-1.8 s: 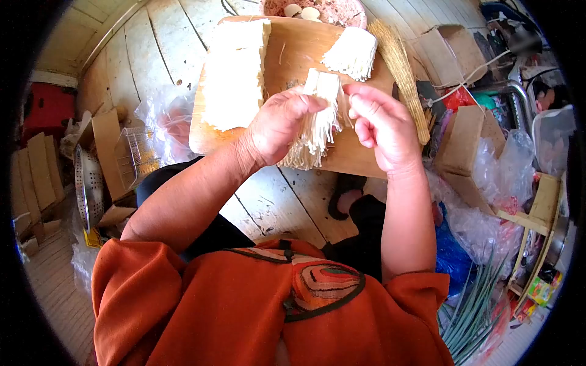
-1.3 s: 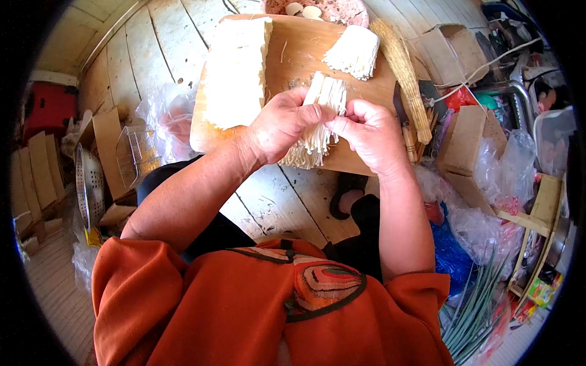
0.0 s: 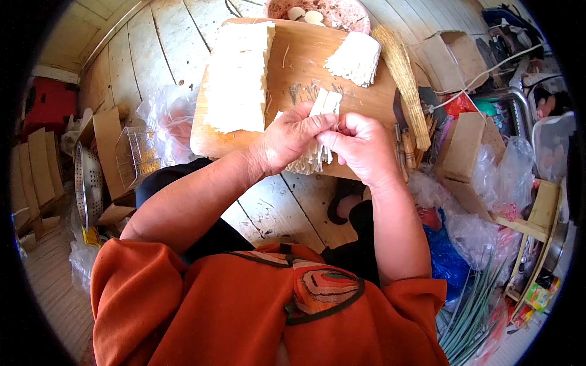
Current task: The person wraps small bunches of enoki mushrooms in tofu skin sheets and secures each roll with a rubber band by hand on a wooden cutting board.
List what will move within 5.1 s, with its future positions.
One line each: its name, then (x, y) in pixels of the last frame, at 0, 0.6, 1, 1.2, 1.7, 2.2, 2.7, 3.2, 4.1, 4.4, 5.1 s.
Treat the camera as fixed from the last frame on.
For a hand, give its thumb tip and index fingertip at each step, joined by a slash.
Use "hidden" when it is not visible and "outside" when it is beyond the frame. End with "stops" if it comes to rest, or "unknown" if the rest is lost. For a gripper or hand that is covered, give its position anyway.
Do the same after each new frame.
white enoki mushroom bunch: (322, 124) (322, 119) (322, 134) (323, 133) (326, 139) (328, 142) (309, 124) (310, 126) (309, 119) (282, 96) (316, 131)
small sprig of enoki strands: hidden hidden hidden hidden hidden hidden hidden hidden (339, 123) (358, 130) hidden
left hand: (333, 115)/(338, 117) (332, 116)/(335, 111) (322, 120)/(339, 133) (323, 121)/(342, 131) (339, 146)/(344, 145) (339, 160)/(334, 140) (316, 111)/(336, 119) (329, 111)/(338, 123) (325, 115)/(322, 126) (299, 89)/(309, 99) (330, 143)/(324, 149)
right hand: (320, 133)/(326, 137) (323, 129)/(328, 134) (335, 131)/(334, 131) (339, 128)/(345, 114) (331, 127)/(335, 111) (326, 133)/(329, 130) (345, 113)/(342, 111) (325, 122)/(327, 120) (339, 132)/(337, 134) (356, 131)/(356, 136) (342, 135)/(342, 131)

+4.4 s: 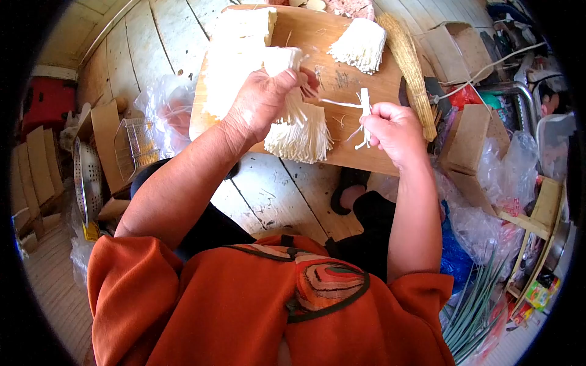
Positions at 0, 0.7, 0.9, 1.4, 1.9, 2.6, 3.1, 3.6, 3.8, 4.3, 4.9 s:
white enoki mushroom bunch: (285, 81) (321, 118) (328, 129) (342, 123) (338, 133) (332, 118) (321, 97) (324, 107) (320, 106) (317, 97) (334, 133)
small sprig of enoki strands: (365, 117) hidden hidden hidden hidden (331, 143) stops
yellow rubber band: hidden hidden hidden hidden hidden hidden (376, 130) (357, 126) (340, 119) (331, 116) (320, 113)
left hand: (303, 72)/(313, 84) (336, 131)/(330, 136) (340, 155)/(337, 146) (337, 143)/(334, 108) (342, 162)/(343, 128) (347, 135)/(339, 134) (341, 111)/(333, 114) (342, 125)/(334, 122) (341, 125)/(334, 118) (332, 119)/(327, 111) (333, 165)/(336, 151)
right hand: (363, 119)/(363, 124) (347, 123)/(348, 119) (328, 135)/(326, 110) (340, 121)/(340, 101) (334, 136)/(335, 128) (366, 100)/(362, 92) (373, 136)/(378, 138) (360, 123)/(360, 124) (343, 123)/(345, 120) (352, 130)/(333, 132) (328, 140)/(329, 107)

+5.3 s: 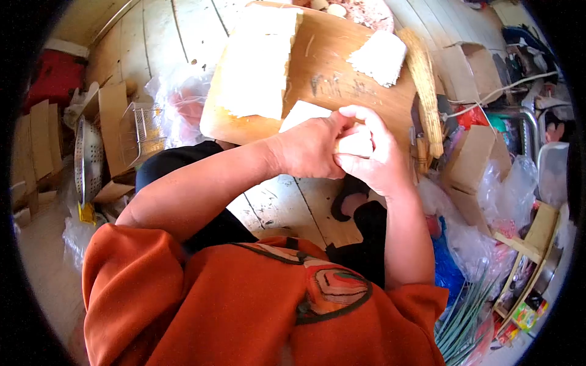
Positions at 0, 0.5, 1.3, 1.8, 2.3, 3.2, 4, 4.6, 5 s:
white enoki mushroom bunch: (353, 145) (295, 81) hidden hidden hidden hidden hidden hidden hidden
white enoki mushroom bunch: hidden hidden hidden hidden (332, 137) (373, 127) (334, 129) (350, 209) (340, 155)
left hand: (345, 172)/(354, 126) (279, 93)/(286, 72) (301, 105)/(303, 87) (316, 152)/(321, 142) (307, 157)/(320, 151) (325, 154)/(331, 136) (347, 128)/(344, 133) (345, 230)/(359, 209) (354, 159)/(353, 165)
right hand: (336, 154)/(344, 117) (354, 124)/(364, 97) (352, 135)/(355, 127) (346, 134)/(345, 134) (324, 151)/(328, 152) (373, 138)/(366, 139) (356, 134)/(358, 129) (332, 155)/(331, 153) (352, 145)/(343, 135)

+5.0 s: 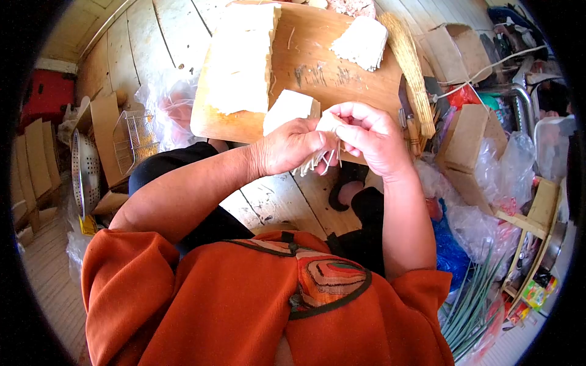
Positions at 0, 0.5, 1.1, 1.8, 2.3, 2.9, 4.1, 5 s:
white enoki mushroom bunch: (325, 137) (337, 127) (339, 113) (326, 127) (301, 66) (291, 95) (312, 106) (311, 103)
left hand: (337, 138)/(340, 148) (341, 118)/(348, 128) (328, 123)/(331, 112) (341, 145)/(345, 121) (319, 73)/(309, 92) (301, 103)/(294, 105) (329, 102)/(333, 108) (330, 99)/(334, 104)
right hand: (336, 127)/(326, 118) (358, 111)/(347, 87) (344, 105)/(336, 97) (334, 120)/(330, 120) (354, 89)/(352, 77) (298, 129)/(314, 134) (314, 127)/(326, 121) (341, 101)/(338, 95)

